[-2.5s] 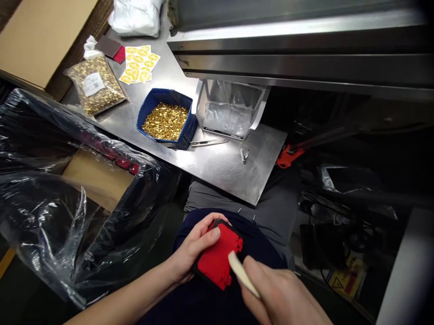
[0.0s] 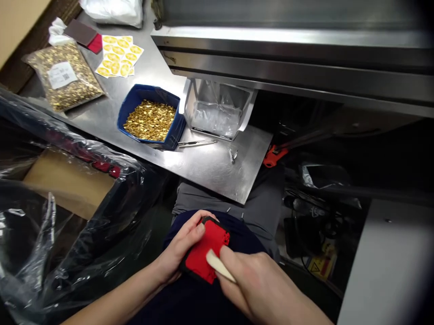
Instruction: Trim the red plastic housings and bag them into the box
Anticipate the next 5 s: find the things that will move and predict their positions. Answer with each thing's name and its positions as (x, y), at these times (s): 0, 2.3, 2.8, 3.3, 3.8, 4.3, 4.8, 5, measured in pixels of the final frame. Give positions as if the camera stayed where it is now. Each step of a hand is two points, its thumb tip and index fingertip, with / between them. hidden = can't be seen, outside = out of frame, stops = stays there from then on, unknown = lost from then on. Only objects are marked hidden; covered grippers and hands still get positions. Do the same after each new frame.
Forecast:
red plastic housing with black rim: (205, 250) (166, 230) (168, 259) (199, 179) (197, 167) (194, 172) stops
beige half-round scraper: (220, 266) (222, 160) stops
orange air blow gun: (275, 156) hidden (253, 221) (273, 153) (271, 165) (273, 158) stops
small clear plastic bag: hidden hidden hidden hidden hidden hidden (217, 117) (216, 163)
left hand: (205, 223)/(215, 222) (172, 233)/(173, 218) (146, 296)/(183, 249) (203, 171)/(198, 166) (195, 157)/(191, 150) (235, 124)/(231, 117) (218, 112)/(217, 117) (193, 154)/(196, 155)

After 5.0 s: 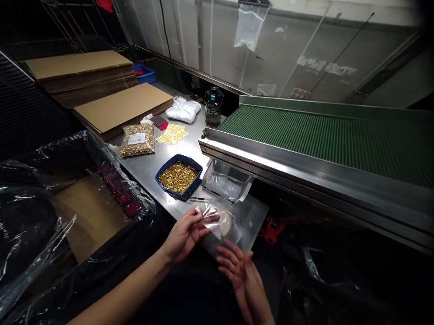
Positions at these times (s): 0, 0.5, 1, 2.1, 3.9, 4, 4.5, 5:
red plastic housing with black rim: (199, 229) (199, 229) (199, 229) (194, 226) (194, 286) (190, 292) (191, 274) (181, 268)
small clear plastic bag: (218, 226) (220, 255) hidden (179, 283) (194, 294) (192, 294) (194, 270) (184, 266)
left hand: (203, 214)/(205, 215) (205, 279)/(205, 262) (244, 274)/(236, 248) (167, 286)/(152, 292) (194, 275)/(196, 282) (197, 279)/(203, 274) (192, 269)/(193, 240) (180, 258)/(184, 237)
right hand: (250, 250)/(232, 244) (225, 257)/(221, 255) unknown

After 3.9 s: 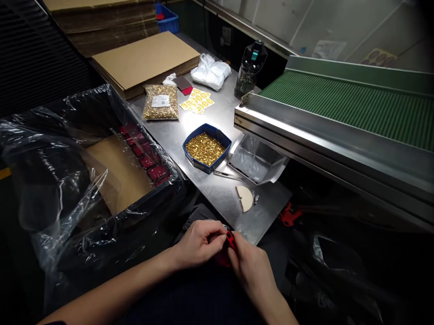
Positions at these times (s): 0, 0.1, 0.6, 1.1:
red plastic housing with black rim: (227, 249) (224, 254) (220, 239) (211, 232)
small clear plastic bag: (222, 255) (222, 255) (221, 236) (212, 231)
left hand: (226, 240)/(226, 246) (229, 244)/(234, 241) (219, 235)/(219, 210) (209, 223)/(209, 206)
right hand: (230, 247)/(225, 243) (233, 243)/(229, 248) (230, 240)/(234, 235) (222, 251)/(227, 246)

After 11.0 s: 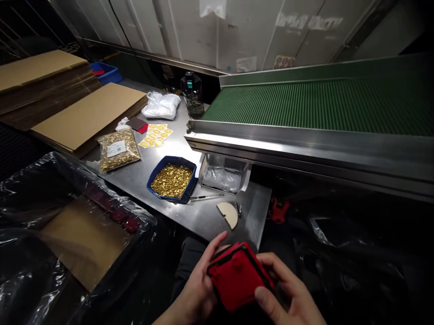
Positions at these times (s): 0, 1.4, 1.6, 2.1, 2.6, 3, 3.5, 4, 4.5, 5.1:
red plastic housing with black rim: (239, 276) (211, 251) (213, 248) (215, 249) (214, 249) (211, 248) (213, 248) (213, 247) (212, 247) (218, 262)
metal nail clipper: (239, 209) (269, 246) (263, 259) (246, 271) (243, 282) (252, 276) (243, 282) (250, 274) (266, 260) (269, 275)
left hand: (208, 270)/(226, 235) (187, 240)/(221, 236) (190, 237)/(222, 237) (194, 236)/(220, 239) (191, 244)/(223, 240) (188, 243)/(217, 236) (190, 242)/(221, 237) (189, 240)/(217, 233) (188, 240)/(213, 230) (187, 263)/(221, 242)
right hand: (252, 292)/(248, 266) (272, 243)/(261, 244) (263, 255)/(254, 259) (241, 275)/(236, 261) (226, 276)/(235, 291) (233, 265)/(236, 279) (228, 272)/(231, 285) (234, 264)/(237, 277) (249, 248)/(255, 265) (262, 282)/(259, 266)

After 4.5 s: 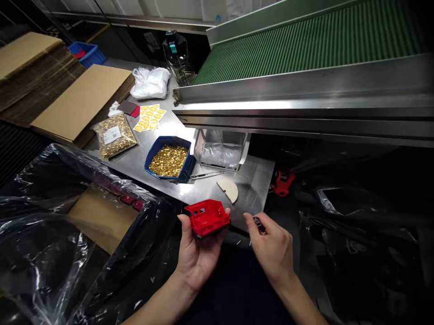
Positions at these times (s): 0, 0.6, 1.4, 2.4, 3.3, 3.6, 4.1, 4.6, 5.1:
red plastic housing with black rim: (207, 218) (209, 230) (208, 234) (235, 284) (234, 306) (234, 308) (236, 316) stops
metal nail clipper: (259, 225) (255, 236) (252, 242) (276, 248) (236, 285) (234, 285) (236, 283) (237, 276) (243, 274)
left hand: (184, 213)/(208, 202) (177, 231)/(213, 211) (179, 247)/(221, 217) (182, 290)/(225, 230) (227, 324)/(248, 259) outside/(249, 260) (231, 324)/(252, 264) (232, 310)/(255, 266) (223, 305)/(248, 262)
right hand: (245, 217)/(252, 232) (255, 245)/(253, 231) (255, 249)/(246, 239) (254, 248)/(249, 247) (247, 296)/(238, 277) (247, 295)/(237, 278) (253, 299)/(239, 279) (250, 293)/(236, 278) (253, 289)/(246, 271)

